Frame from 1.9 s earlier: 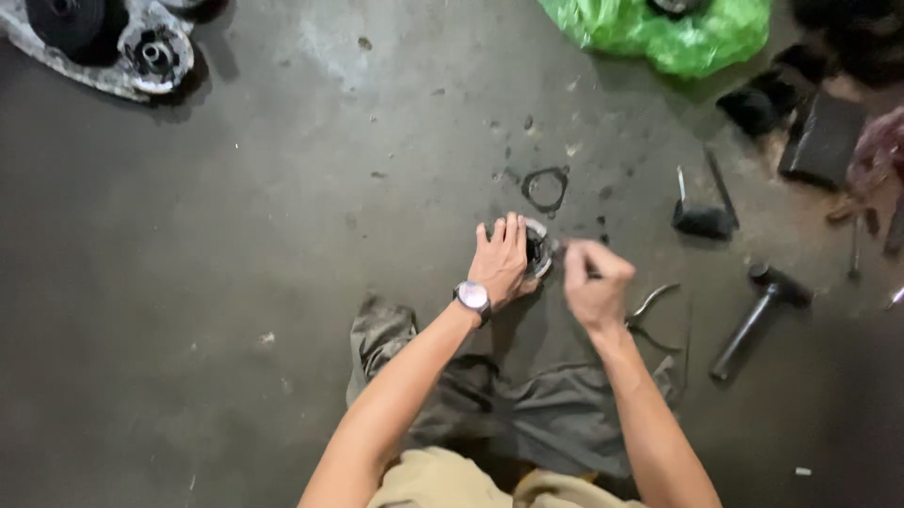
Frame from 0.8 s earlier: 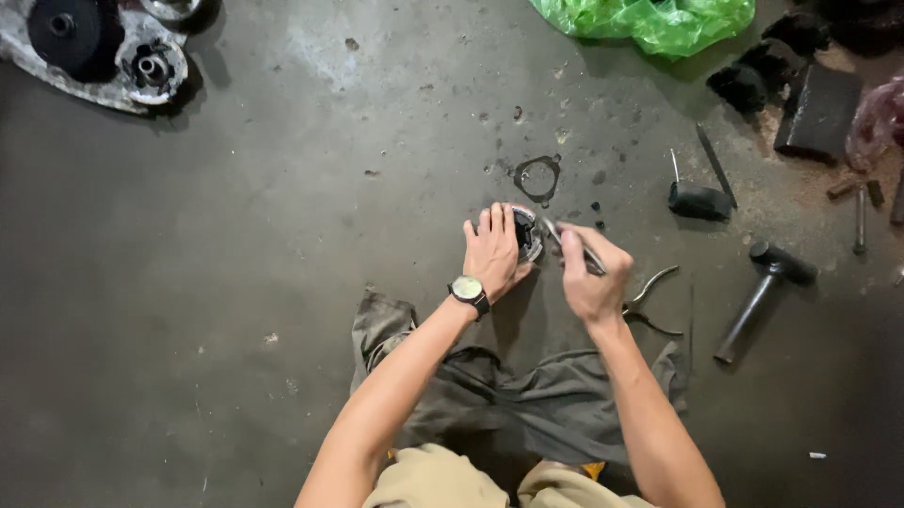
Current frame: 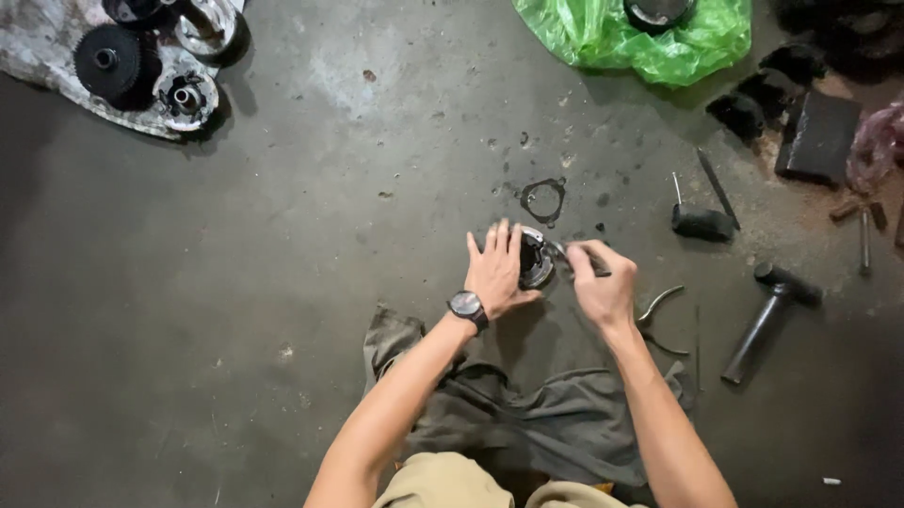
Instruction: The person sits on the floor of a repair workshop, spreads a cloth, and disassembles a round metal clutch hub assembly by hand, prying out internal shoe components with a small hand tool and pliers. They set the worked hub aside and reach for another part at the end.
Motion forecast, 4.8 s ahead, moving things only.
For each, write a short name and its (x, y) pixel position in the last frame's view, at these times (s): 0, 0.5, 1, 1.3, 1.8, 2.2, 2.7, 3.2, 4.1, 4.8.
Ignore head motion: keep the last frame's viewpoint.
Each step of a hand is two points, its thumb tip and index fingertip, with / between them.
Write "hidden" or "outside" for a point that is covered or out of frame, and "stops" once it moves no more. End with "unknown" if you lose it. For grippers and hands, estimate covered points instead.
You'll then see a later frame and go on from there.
round metal clutch hub: (531, 258) (534, 256) (539, 249) (541, 248) (540, 247) (543, 262) (532, 272) (536, 267) (551, 254) (551, 254)
thin dark metal ring plate: (542, 200) (542, 200) (542, 200) (548, 195) (551, 196) (594, 213) (529, 269) (532, 266) stops
dark-handled pliers: (576, 258) (578, 279) (659, 302) (693, 288) (693, 288) (693, 288) (693, 288) (693, 288) (696, 286) (682, 298)
left hand: (533, 291)/(520, 222) (534, 287)/(515, 228) (507, 283)/(502, 230) (499, 281)/(503, 238) (501, 282)/(503, 240) (502, 277)/(496, 257) (508, 266)/(497, 259) (510, 269)/(493, 259) (508, 203)/(509, 196) (534, 196)/(536, 185)
right hand: (582, 245)/(575, 241) (557, 257)/(557, 254) (647, 248)/(669, 252) (564, 189)/(569, 173) (563, 190)/(568, 176) (615, 211)/(616, 206) (548, 258)/(547, 253) (554, 262)/(568, 247) (697, 303)/(713, 285) (658, 291)/(652, 287)

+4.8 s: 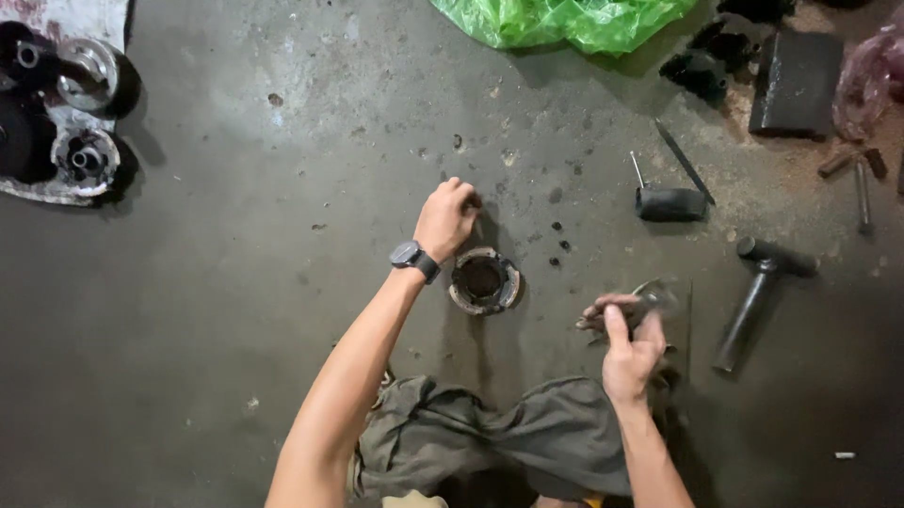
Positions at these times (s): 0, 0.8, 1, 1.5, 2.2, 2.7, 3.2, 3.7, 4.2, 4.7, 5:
round metal clutch hub: (483, 281) (483, 281) (483, 281) (483, 281) (501, 290) (509, 302) (507, 274) stops
dark-handled pliers: (643, 305) (530, 313) (530, 314) (530, 310) (536, 339) (533, 332) (534, 314) (532, 317) stops
left hand: (474, 209)/(475, 196) (515, 300)/(513, 294) (519, 305)/(515, 297) (520, 309)/(515, 300) (491, 316)/(503, 249) (500, 328)/(512, 251) (484, 287)/(475, 237) (437, 266)/(431, 258) (506, 301)/(500, 293) (505, 293)/(500, 286) (508, 303)/(502, 292)
right hand: (613, 304)/(607, 299) (529, 324)/(537, 341) (530, 326)/(538, 337) (532, 319)/(535, 338) (533, 349)/(532, 354) (521, 345)/(533, 346) (523, 325)/(536, 336) (519, 324)/(531, 337) (519, 323)/(526, 331) stops

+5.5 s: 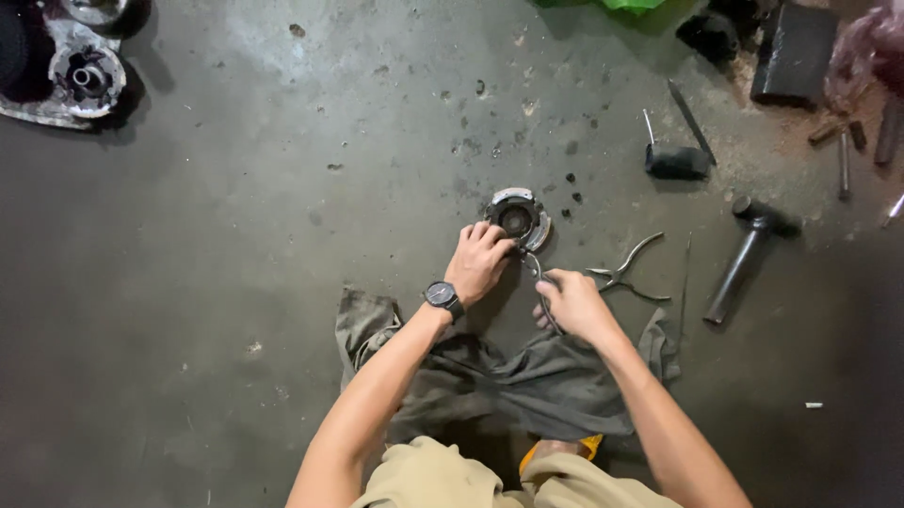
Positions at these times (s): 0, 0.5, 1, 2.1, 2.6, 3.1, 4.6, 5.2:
dark-handled pliers: (542, 289) (546, 269) (545, 268) (539, 270) (540, 272) (540, 273) (579, 267) (526, 229)
left hand: (502, 258)/(509, 242) (493, 262)/(509, 243) (493, 266)/(507, 245) (492, 268)/(506, 247) (492, 269)/(507, 248) (491, 269)/(507, 246) (479, 159)/(493, 145) (478, 166)/(475, 166)
right hand: (539, 281)/(537, 284) (537, 254)/(541, 267) (540, 251)/(551, 256) (535, 256)/(540, 275) (538, 255)/(546, 267) (540, 254)/(546, 260) (555, 266)/(551, 264) (527, 234)/(524, 242)

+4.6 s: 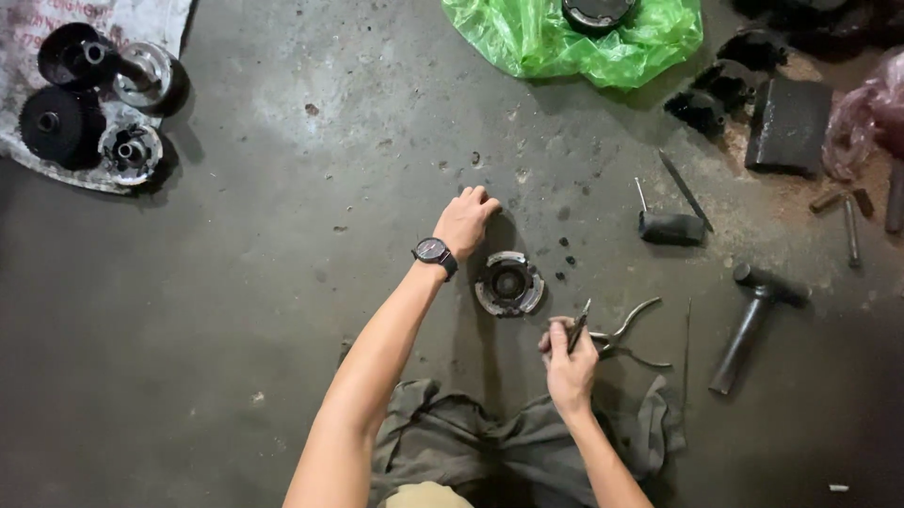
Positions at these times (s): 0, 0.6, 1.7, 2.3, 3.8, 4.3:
dark-handled pliers: (578, 329) (523, 291) (488, 284) (492, 285) (532, 321) (534, 319)
left hand: (481, 219)/(495, 206) (475, 231)/(473, 230) (470, 275)/(467, 268) (476, 281)/(470, 273) (509, 311)/(513, 238) (430, 261)/(425, 252)
right hand: (553, 327)/(550, 325) (524, 296)/(522, 303) (485, 293)/(502, 310) (493, 291)/(505, 309) (526, 329)/(534, 338) (521, 323)/(535, 336)

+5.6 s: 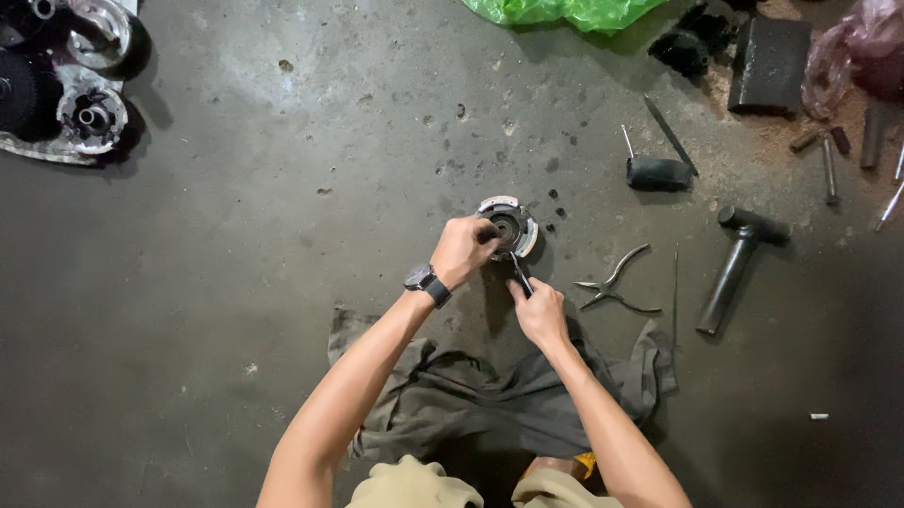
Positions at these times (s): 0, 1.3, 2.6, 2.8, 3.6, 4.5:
dark-handled pliers: (521, 277) (526, 276) (538, 278) (538, 277) (536, 280) (619, 249)
left hand: (496, 241)/(497, 232) (495, 261)/(499, 244) (489, 270)/(503, 254) (490, 271)/(504, 254) (487, 273)/(501, 258) (518, 267)/(510, 197)
right hand: (511, 281)/(522, 290) (523, 284)/(533, 292) (531, 260)/(534, 271) (533, 260)/(536, 273) (523, 268)/(541, 276) (587, 248)/(581, 247)

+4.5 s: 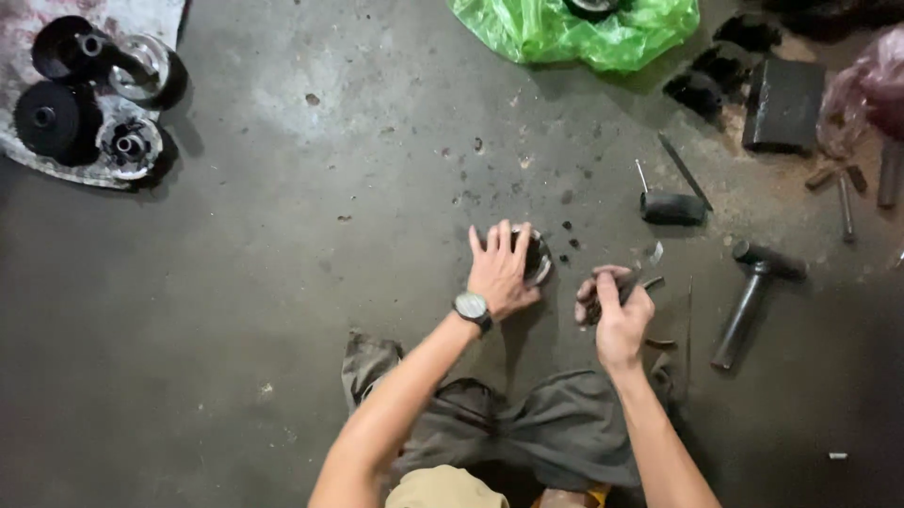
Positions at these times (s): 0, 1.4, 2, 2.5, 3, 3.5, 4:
round metal clutch hub: (527, 257) (507, 250) (507, 250) (507, 250) (518, 243) (529, 259) (518, 249)
dark-handled pliers: (631, 279) (519, 266) (518, 271) (523, 267) (560, 302) (546, 307) (541, 297)
left hand: (529, 292)/(522, 224) (487, 241)/(489, 231) (501, 262)/(496, 252) (492, 260)/(489, 249) (515, 277)/(507, 212) (512, 299)/(533, 221) (481, 257)/(476, 217)
right hand: (599, 277)/(593, 276) (518, 266)/(522, 279) (516, 277)/(526, 293) (527, 269)/(528, 287) (555, 306)/(554, 310) (544, 318)/(549, 311) (530, 302)/(542, 313)

